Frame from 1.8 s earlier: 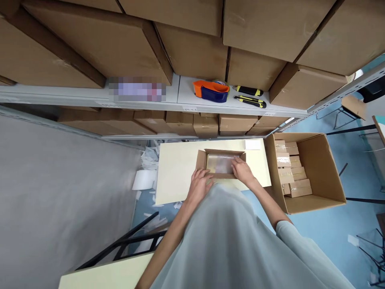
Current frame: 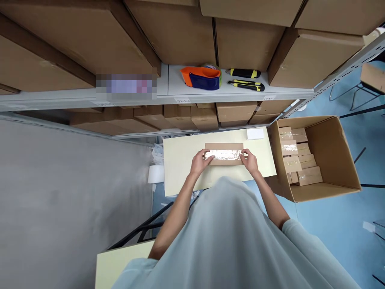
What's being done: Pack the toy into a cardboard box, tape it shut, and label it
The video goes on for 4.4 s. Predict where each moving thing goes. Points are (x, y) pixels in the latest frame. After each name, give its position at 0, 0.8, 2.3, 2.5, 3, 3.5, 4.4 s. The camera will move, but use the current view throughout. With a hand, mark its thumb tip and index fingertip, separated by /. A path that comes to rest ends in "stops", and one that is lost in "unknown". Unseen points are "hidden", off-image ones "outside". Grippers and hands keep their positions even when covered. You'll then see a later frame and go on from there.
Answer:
small cardboard box: (224, 154) (215, 158) (210, 160) stops
orange and blue tape dispenser: (202, 77) (202, 77) (195, 78) (194, 81) (222, 148) (223, 159) (220, 168)
left hand: (212, 156)/(210, 152) (201, 161)/(200, 159) (192, 94)/(195, 87) (195, 106)/(198, 99) (219, 160)/(220, 158) (203, 161)/(201, 154) (200, 166)/(204, 168)
right hand: (241, 154)/(241, 153) (233, 156)/(233, 155) (201, 87)/(195, 78) (200, 92)/(199, 84) (219, 154)/(216, 151) (222, 167)/(224, 161) (223, 179)/(226, 173)

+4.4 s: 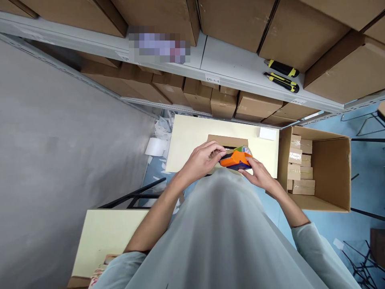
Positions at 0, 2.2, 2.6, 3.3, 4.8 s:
orange and blue tape dispenser: (236, 159) (232, 150) (233, 150) (231, 151) hidden
left hand: (225, 151)/(225, 155) (203, 148)/(201, 143) (221, 160)/(208, 139) (225, 160)/(215, 137) (228, 161)/(215, 137)
right hand: (238, 170)/(240, 166) (226, 152)/(237, 152) (227, 153)/(237, 152) (228, 154)/(235, 149) unknown

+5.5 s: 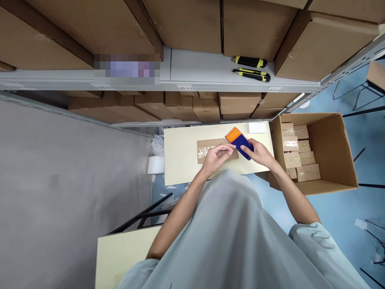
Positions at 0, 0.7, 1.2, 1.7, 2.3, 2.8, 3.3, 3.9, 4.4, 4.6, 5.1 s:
small cardboard box: (215, 150) (215, 150) (215, 150) (215, 150) (215, 150) (218, 149) (217, 148) (226, 147) stops
orange and blue tape dispenser: (240, 143) (214, 123) (195, 59) (205, 64) stops
left hand: (233, 151)/(232, 153) (201, 132)/(203, 135) (186, 65)/(190, 71) (197, 76)/(200, 80) (202, 139)/(204, 141) (212, 150)/(211, 147) unknown
right hand: (241, 146)/(245, 149) (212, 127)/(218, 126) (199, 70)/(202, 63) (208, 72)/(209, 63) (227, 132)/(228, 121) (226, 146)/(238, 136) (231, 146)/(239, 135) (241, 158)/(246, 147) (249, 152)/(249, 145) (256, 144)/(255, 139) (263, 133)/(260, 129)

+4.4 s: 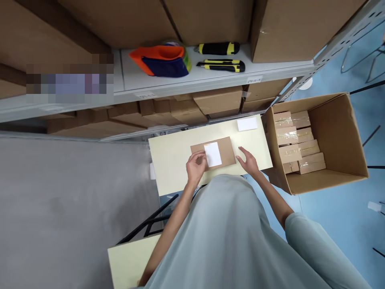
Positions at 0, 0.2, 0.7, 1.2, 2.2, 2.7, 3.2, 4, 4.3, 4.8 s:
white shipping label: (247, 124) (247, 124) (247, 124) (247, 122) (248, 121) (239, 121) (230, 124) (217, 125) (217, 143) (201, 174)
left hand: (205, 156)/(207, 156) (220, 147)/(222, 147) (238, 138)/(241, 138) (244, 135)/(246, 136) (243, 134)/(245, 135) (239, 125)/(234, 119) (224, 127)/(218, 121) (215, 124)/(211, 120) (204, 147)/(203, 139) (190, 164)/(196, 152)
right hand: (238, 156)/(239, 147) (245, 144)/(245, 138) (255, 129)/(252, 124) (259, 129)/(254, 127) (253, 123)/(251, 123) (240, 127)/(237, 127) (241, 129)/(240, 127) (240, 129)/(240, 128) (234, 125)/(232, 132) (209, 175)/(217, 174)

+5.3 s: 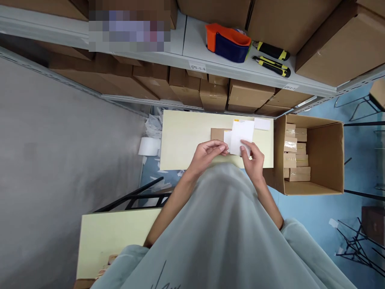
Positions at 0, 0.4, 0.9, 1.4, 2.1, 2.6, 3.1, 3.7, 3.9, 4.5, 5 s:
white shipping label: (242, 137) (232, 138) (232, 137) (234, 136) (240, 138) (242, 137) (246, 137) (248, 138) (245, 139) (222, 157) (196, 150)
left hand: (226, 146)/(227, 148) (232, 150)/(232, 151) (236, 150)/(235, 152) (239, 150)/(238, 151) (240, 152)/(235, 154) (235, 152)/(234, 154) (234, 153)/(229, 154) (235, 158)/(232, 160) (234, 158)/(231, 159) (219, 157)/(220, 160) (166, 150)/(169, 150)
right hand: (242, 147)/(240, 141) (231, 149)/(230, 149) (232, 150)/(232, 151) (235, 149)/(236, 151) (241, 149)/(239, 148) (243, 148)/(241, 147) (244, 148)/(243, 145) (245, 149)/(246, 145) (242, 150)/(244, 143) (225, 155)/(223, 157) (209, 151)/(211, 155)

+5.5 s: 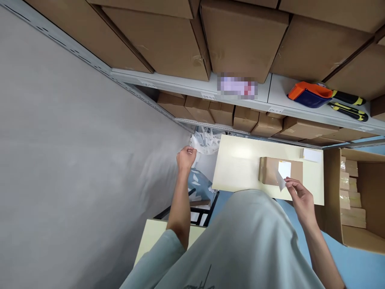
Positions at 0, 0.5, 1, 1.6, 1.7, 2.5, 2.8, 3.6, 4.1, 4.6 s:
white shipping label: (281, 180) (281, 174) (282, 168) (309, 181) (311, 182) (309, 186) (299, 187) (298, 183) (294, 173) (297, 175)
label backing paper: (195, 153) (195, 125) hidden hidden hidden hidden hidden hidden hidden hidden
left hand: (194, 150)/(194, 151) (195, 135)/(193, 131) (286, 167)/(279, 168) (313, 180)/(301, 178) (313, 180)/(302, 179) (308, 185)/(298, 187) (297, 187)/(281, 170) (295, 180)/(288, 182) (289, 174)/(279, 166) (293, 174)/(287, 176)
right hand: (287, 183)/(285, 186) (291, 182)/(288, 185) (284, 189)/(281, 190) (317, 177)/(314, 179) (319, 178)/(317, 180) (317, 186)/(316, 189) (310, 192)/(309, 194) (304, 177)/(301, 181) (305, 173)/(302, 177) (305, 170)/(301, 174)

